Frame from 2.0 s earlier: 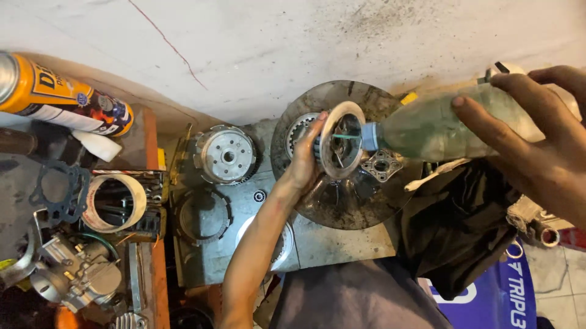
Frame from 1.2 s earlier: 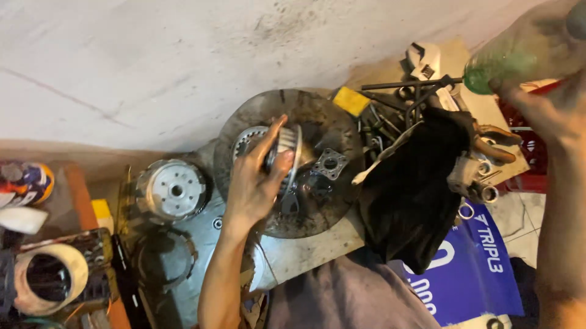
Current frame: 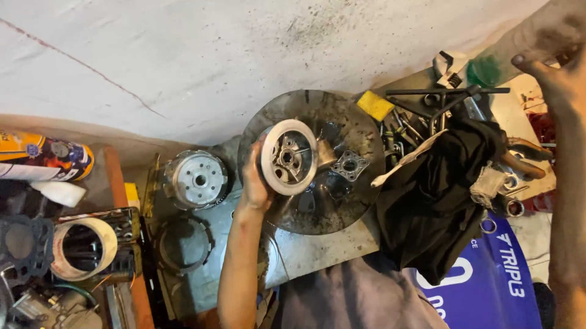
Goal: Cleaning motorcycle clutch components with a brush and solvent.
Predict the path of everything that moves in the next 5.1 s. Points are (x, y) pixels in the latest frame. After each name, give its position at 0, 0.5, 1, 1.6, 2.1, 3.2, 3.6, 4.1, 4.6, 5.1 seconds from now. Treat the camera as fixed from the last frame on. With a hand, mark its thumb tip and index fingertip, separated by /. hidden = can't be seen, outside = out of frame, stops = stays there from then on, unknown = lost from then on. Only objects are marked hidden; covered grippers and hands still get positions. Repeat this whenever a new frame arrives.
silver splined clutch hub: (288, 158) (289, 158) (282, 161) (277, 155) (279, 165) (291, 165) (301, 165) (307, 174) (306, 180) (296, 166)
plastic bottle of green solvent: (522, 48) (478, 55) stops
black cloth rag: (435, 199) (435, 199) (445, 205) (422, 198) (435, 190) (423, 203) (421, 184) (423, 181) (423, 182) (420, 174)
left hand: (254, 144)/(278, 132) (268, 146)/(284, 125) (270, 157)/(280, 142) (226, 147)/(261, 134) (253, 147)/(279, 125) (281, 155)/(295, 120) (267, 149)/(294, 132) (300, 155)/(312, 138) (297, 167)/(320, 139) (253, 145)/(285, 136)
right hand: (516, 62)/(547, 34) (463, 180)/(473, 169) (477, 247)/(493, 261) (448, 198)/(458, 183) (491, 175)/(497, 159) (459, 170)/(465, 162) (377, 164)/(377, 163) (344, 187)/(324, 167) (344, 204)/(327, 181) (352, 196)/(338, 168)

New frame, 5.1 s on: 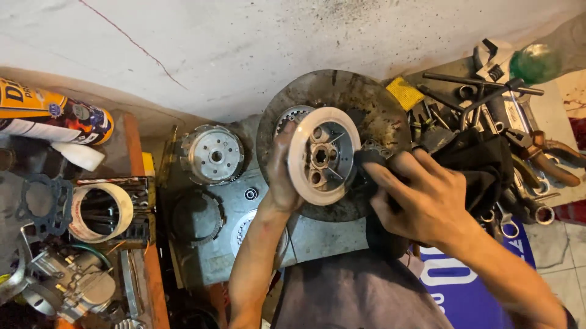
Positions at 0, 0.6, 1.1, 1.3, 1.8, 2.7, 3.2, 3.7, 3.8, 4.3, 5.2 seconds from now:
silver splined clutch hub: (323, 156) (343, 169) (318, 154) (330, 165) (332, 174) (321, 156) (319, 163) (326, 168) (323, 158) (303, 155) (301, 149)
black cloth rag: (453, 178) (455, 185) (432, 194) (449, 182) (448, 182) (443, 169) (438, 185) (445, 187) (448, 187) (449, 182) (444, 184)
left hand: (283, 129)/(315, 124) (328, 192)/(342, 133) (284, 147)/(322, 125) (292, 142)/(328, 123) (320, 167)/(344, 137) (273, 157)/(306, 135) (298, 169)/(322, 136) (309, 185)/(324, 145) (308, 161)/(322, 129) (294, 168)/(307, 127) (263, 161)/(286, 125)
right hand: (379, 193)/(369, 163) (363, 177)/(355, 149) (395, 170)/(385, 157) (369, 183)/(354, 158) (358, 174)/(348, 153) (390, 189)/(387, 174) (344, 183)/(336, 168) (354, 192)/(352, 188) (352, 180)/(349, 177) (376, 205)/(375, 206) (365, 183)/(365, 186)

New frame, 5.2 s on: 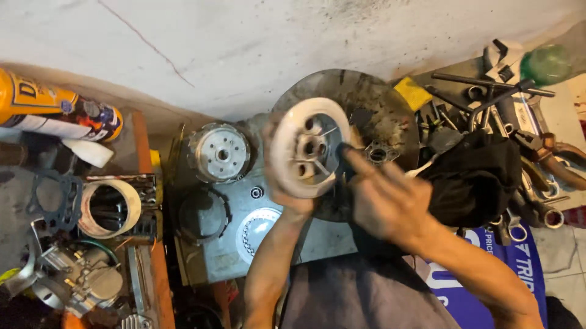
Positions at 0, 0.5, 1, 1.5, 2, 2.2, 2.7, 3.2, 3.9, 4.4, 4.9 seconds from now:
silver splined clutch hub: (310, 148) (324, 166) (347, 148) (305, 164) (321, 172) (327, 175) (331, 165) (372, 201) (404, 168) (383, 172) (411, 150)
black cloth rag: (453, 187) (451, 191) (449, 187) (459, 181) (446, 184) (446, 189) (438, 192) (440, 183) (435, 214) (413, 227) (385, 221)
left hand: (273, 159)/(296, 124) (303, 169)/(319, 133) (304, 181)/(335, 140) (263, 157)/(289, 128) (288, 166)/(314, 134) (294, 154)/(328, 136) (281, 149)/(305, 136) (359, 225)/(363, 175) (348, 191)/(334, 154) (358, 251)/(370, 233) (331, 184)/(350, 172)
right hand: (373, 184)/(372, 187) (324, 218)/(330, 132) (332, 239)/(307, 196) (382, 172)/(386, 162) (349, 171)/(338, 162) (359, 177)/(353, 176) (347, 244)/(324, 232) (404, 127)/(387, 130) (461, 156)/(416, 140) (429, 181)/(423, 153) (454, 162)/(434, 121)

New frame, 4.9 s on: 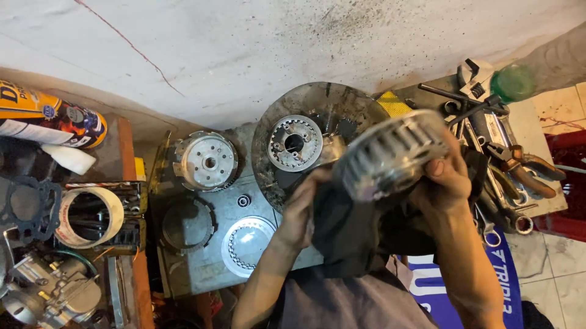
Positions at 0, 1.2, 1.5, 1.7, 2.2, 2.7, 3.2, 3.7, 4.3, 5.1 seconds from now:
silver splined clutch hub: (394, 155) (350, 209) (343, 206) (342, 196) (361, 173) (382, 148) (391, 186) (404, 170) (369, 186) (447, 170)
black cloth rag: (371, 224) (398, 162) (370, 139) (347, 133) (370, 178) (383, 193) (362, 189) (364, 194) (357, 174) (390, 237)
left hand: (319, 189)/(337, 178) (307, 176)/(350, 171) (309, 181)/(346, 166) (335, 217)/(335, 187) (350, 214)/(345, 163) (343, 207)/(355, 170) (349, 205)/(351, 166) (359, 218)/(353, 178) (343, 193)/(344, 162) (368, 228)/(378, 203)
right hand: (433, 166)/(414, 128) (345, 260)/(332, 196) (338, 257)/(315, 205) (334, 240)/(325, 183) (366, 227)/(367, 163) (435, 142)/(388, 112) (440, 180)/(390, 145) (438, 165)/(415, 126) (368, 237)/(374, 185) (533, 147)/(470, 113)

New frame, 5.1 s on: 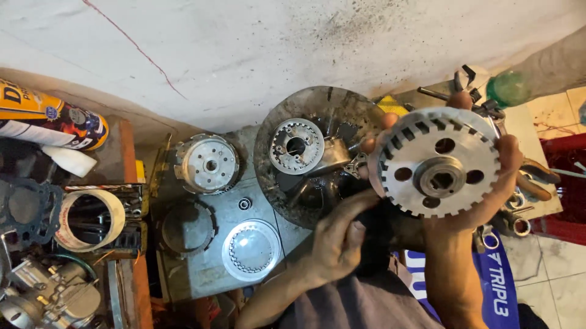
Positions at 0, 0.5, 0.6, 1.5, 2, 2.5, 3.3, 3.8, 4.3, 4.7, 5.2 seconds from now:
silver splined clutch hub: (438, 164) (466, 166) (435, 178) (200, 209) (178, 165) (186, 161) (194, 163) (206, 163) stops
black cloth rag: (385, 233) (406, 213) (396, 220) (405, 204) stops
silver clutch pressure plate with posts: (296, 146) (296, 146) (296, 146) (296, 146) (296, 146) (296, 146) (296, 146) (276, 145) (294, 141) (305, 143) (325, 151)
left hand: (362, 225)/(371, 200) (407, 212)/(399, 183) (380, 212)/(373, 192) (205, 237)/(200, 178) (209, 174)/(153, 151) (213, 170)/(163, 147) (217, 174)/(180, 150) (304, 179)/(293, 123) (297, 151)/(302, 114) (272, 128)/(303, 120) (305, 146)/(327, 136)
right hand: (520, 139)/(458, 108) (538, 186)/(500, 108) (487, 211)/(475, 128) (277, 249)/(236, 187) (297, 217)/(282, 201) (304, 215)/(290, 203) (335, 208)/(322, 197) (481, 183)/(477, 182) (478, 180)/(470, 178) (473, 166)/(469, 165) (359, 186)/(356, 167)

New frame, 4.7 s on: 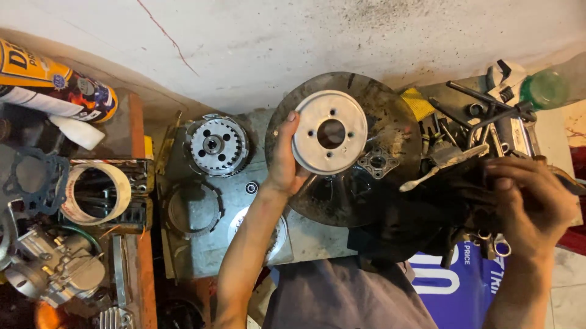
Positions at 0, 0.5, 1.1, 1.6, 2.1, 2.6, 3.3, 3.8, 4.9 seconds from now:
silver clutch pressure plate with posts: (330, 133) (349, 145) (332, 158) (334, 151) (330, 149) (290, 160) (285, 141) (274, 158) (293, 149)
white toothbrush: (444, 166) (444, 166) (444, 166) (444, 166) (455, 163) (339, 188) (365, 163) (338, 194) (356, 154)
left hand: (290, 113)/(323, 108) (324, 135)/(345, 127) (289, 160)/(332, 126) (294, 152)/(320, 110) (276, 135)/(329, 101) (266, 189)/(269, 120) (250, 154)/(273, 97) (250, 202)/(259, 136) (258, 155)/(294, 103)
right hand: (500, 176)/(495, 175) (374, 184)/(376, 163) (372, 173)/(369, 163) (469, 203)/(487, 168) (452, 176)/(449, 161) (361, 213)/(343, 176) (388, 189)/(360, 158) (359, 209)/(338, 180) (377, 172)/(353, 149)

